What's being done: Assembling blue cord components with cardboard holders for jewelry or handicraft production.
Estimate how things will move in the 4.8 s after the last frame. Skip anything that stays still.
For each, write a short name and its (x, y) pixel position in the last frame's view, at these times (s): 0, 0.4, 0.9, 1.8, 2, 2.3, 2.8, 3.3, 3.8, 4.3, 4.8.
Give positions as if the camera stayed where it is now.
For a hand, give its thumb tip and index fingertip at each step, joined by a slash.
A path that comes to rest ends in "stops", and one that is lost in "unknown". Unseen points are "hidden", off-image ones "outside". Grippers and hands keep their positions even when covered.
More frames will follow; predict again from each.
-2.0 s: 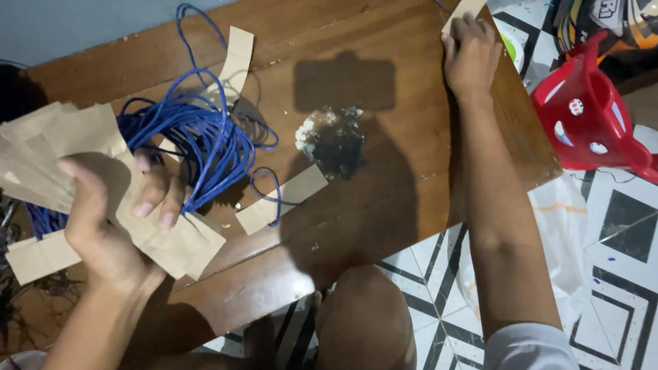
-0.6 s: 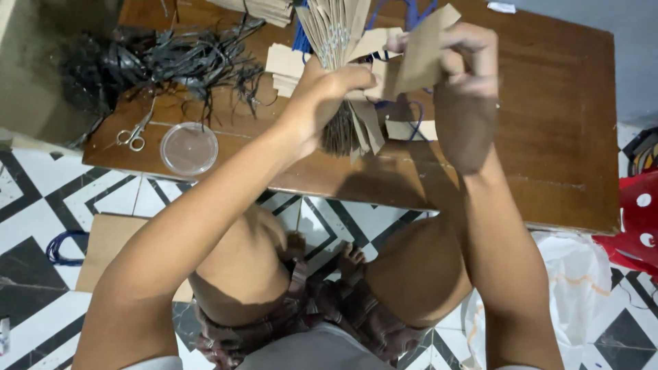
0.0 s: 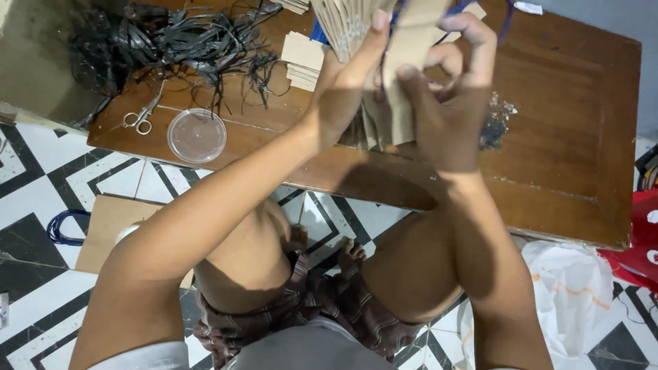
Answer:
bundle of cardboard strips with blue cord loops: (355, 62) (363, 59) (345, 64) (361, 53) (388, 76) (392, 78) (346, 89) (298, 56) (357, 69) (359, 58) (374, 75)
cardboard strip with blue cord loop: (413, 57) (380, 65) hidden hidden hidden hidden hidden hidden hidden hidden hidden
cardboard strip with blue cord loop: (447, 139) (447, 139) (447, 139) (456, 111) (434, 105) (431, 110) (391, 136) (339, 62) (399, 75) (389, 69) (410, 86)
left hand: (383, 32)/(408, 30) (382, 55)/(383, 28) (334, 12)/(345, 39) (396, 55)/(392, 6) (426, 104)/(424, 66) (411, 103)/(432, 61) (347, 123)/(357, 97) (331, 54)/(301, 17) (386, 74)/(393, 44) (384, 51)/(381, 36) (400, 83)/(411, 58)
right hand: (402, 70)/(449, 20) (372, 96)/(376, 58) (454, 71)/(459, 61) (486, 83)/(496, 84) (473, 88)/(482, 88) (467, 94)/(485, 94) (433, 98)/(442, 97) (418, 121)/(434, 79) (510, 60)/(512, 65) (476, 81)/(470, 61) (490, 75)/(500, 61)

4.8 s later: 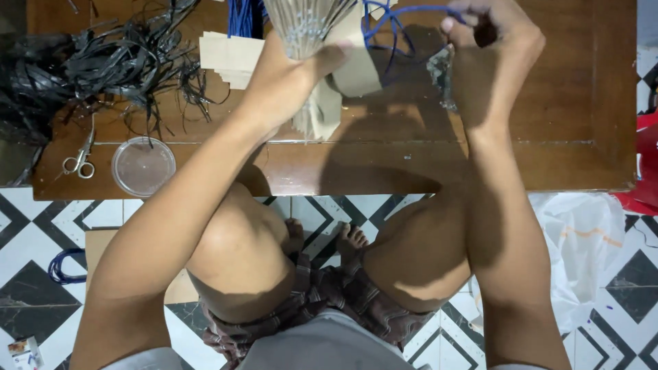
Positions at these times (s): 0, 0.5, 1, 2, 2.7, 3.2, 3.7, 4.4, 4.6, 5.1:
bundle of cardboard strips with blue cord loops: (314, 51) (292, 45) (330, 54) (317, 72) (306, 78) (274, 69) (266, 62) (322, 79) (316, 80) (344, 99)
cardboard strip with blue cord loop: (355, 57) (350, 55) (358, 80) (384, 49) hidden hidden hidden hidden hidden hidden
cardboard strip with blue cord loop: (380, 7) (380, 7) (380, 7) (380, 7) (380, 7) (380, 7) (419, 47) (353, 34) (347, 41) (384, 81)
left hand: (343, 56)/(351, 25) (319, 29)/outside (359, 78)/(367, 27) (326, 117)/(342, 88) (320, 118)/(345, 90) (285, 61)/(297, 61) (267, 22)/(282, 30) (328, 80)/(354, 62) (331, 77)/(342, 76) (355, 125)/(357, 125)
right hand: (448, 25)/(454, 8) (376, 61)/(379, 52) (366, 69)/(388, 53) (364, 76)/(353, 85) (332, 94)/(327, 79) (395, 82)/(391, 65) (492, 4)/outside (397, 22)/(393, 21) (385, 29)/(385, 29) (393, 77)/(375, 54)

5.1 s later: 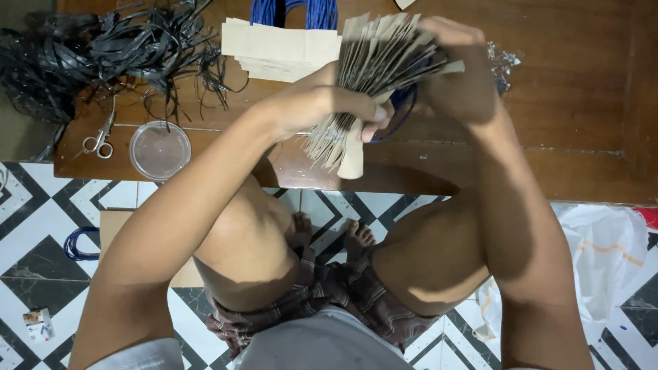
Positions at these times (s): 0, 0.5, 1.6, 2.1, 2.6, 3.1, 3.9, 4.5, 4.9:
bundle of cardboard strips with blue cord loops: (365, 92) (364, 110) (299, 45) (301, 48) (310, 74) (304, 67) (306, 59) (304, 69) (269, 90)
cardboard strip with blue cord loop: (405, 3) (405, 3) (405, 3) (409, 37) (409, 79) (461, 87) hidden hidden (218, 194)
left hand: (376, 120)/(378, 120) (390, 113)/(399, 121) (310, 53)/(350, 25) (313, 48)/(356, 12) (342, 99)/(371, 14) (336, 52)/(350, 8) (344, 51)/(360, 26) (336, 82)/(341, 20) (266, 102)/(284, 43)
right hand: (418, 72)/(401, 46) (399, 86)/(391, 39) (404, 32)/(402, 22) (397, 69)/(409, 47) (403, 91)/(408, 82) outside (417, 38)/(404, 20) (341, 77)/(352, 54) (361, 67)/(423, 22)

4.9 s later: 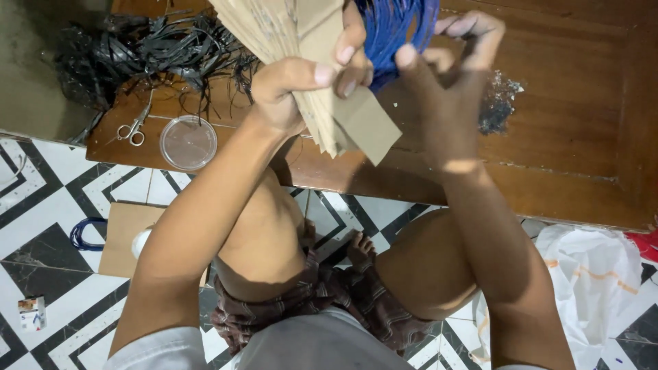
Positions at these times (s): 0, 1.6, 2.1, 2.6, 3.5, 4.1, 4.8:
bundle of cardboard strips with blue cord loops: (329, 67) hidden (342, 106) (345, 107) (337, 159) (330, 149) (322, 153)
right hand: (402, 59)/(458, 24) (336, 154)/(361, 83) (346, 121)/(357, 159) (384, 89)/(399, 139) (409, 109)/(412, 154) (406, 139)/(393, 107) (301, 163)/(305, 134)

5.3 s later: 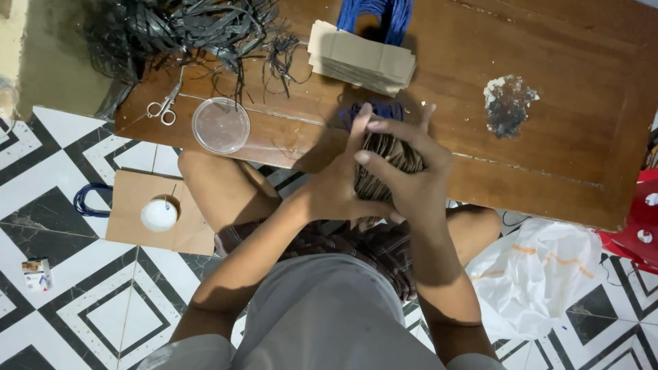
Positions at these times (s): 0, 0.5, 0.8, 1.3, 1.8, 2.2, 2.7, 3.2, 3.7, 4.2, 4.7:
bundle of cardboard strips with blue cord loops: (382, 162) (377, 165) (380, 169) (378, 168) (377, 165) (357, 127) (360, 135) (363, 131) (364, 140) (367, 130) (371, 147)
left hand: (393, 215)/(366, 107) (399, 197)/(372, 109) (403, 204)/(386, 121) (366, 175)/(377, 120) (392, 219)/(374, 115) (368, 171)/(362, 110) (361, 158)/(348, 117) (331, 156)/(337, 110) (353, 164)/(345, 115) (354, 149)/(342, 109) (336, 156)/(350, 118)
right hand: (354, 158)/(373, 130) (384, 166)/(394, 119) (380, 164)/(395, 125) (388, 156)/(389, 121) (388, 197)/(416, 120) (385, 193)/(442, 149) (372, 191)/(381, 171) (375, 158)/(391, 135) (371, 153)/(391, 129) (377, 150)/(379, 138) (378, 147)/(405, 125)

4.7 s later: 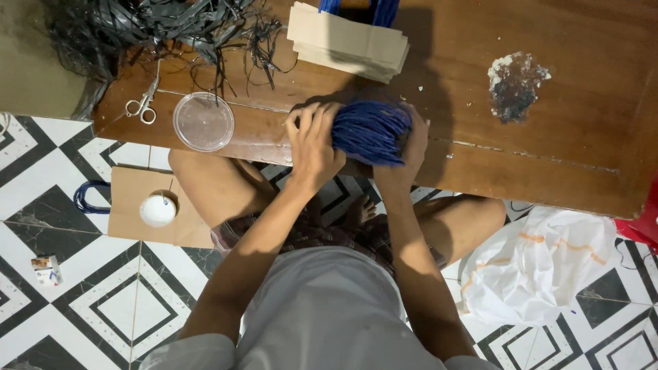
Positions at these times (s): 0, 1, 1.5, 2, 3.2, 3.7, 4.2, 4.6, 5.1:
bundle of cardboard strips with blue cord loops: (365, 134) (358, 126) (366, 58) (372, 22) (370, 25) (373, 88) (377, 99) (381, 100) (390, 97)
stack of cardboard strips with blue cord loops: (350, 38) (350, 38) (350, 38) (350, 38) (363, 63) (365, 138) (365, 145) (374, 144) (393, 141)
left hand: (329, 144)/(342, 102) (327, 126)/(332, 107) (347, 2)/outside (353, 66)/outside (314, 36)/(356, 9) (303, 119)/(369, 64) (315, 125)/(337, 75) (361, 162)/(375, 107) (353, 131)/(372, 89)
right hand: (372, 133)/(400, 108) (383, 128)/(385, 106) (410, 14)/(401, 28) outside (386, 73)/(393, 17) (401, 128)/(402, 102) (407, 133)/(408, 109) (405, 139)/(406, 110) (384, 148)/(436, 62)

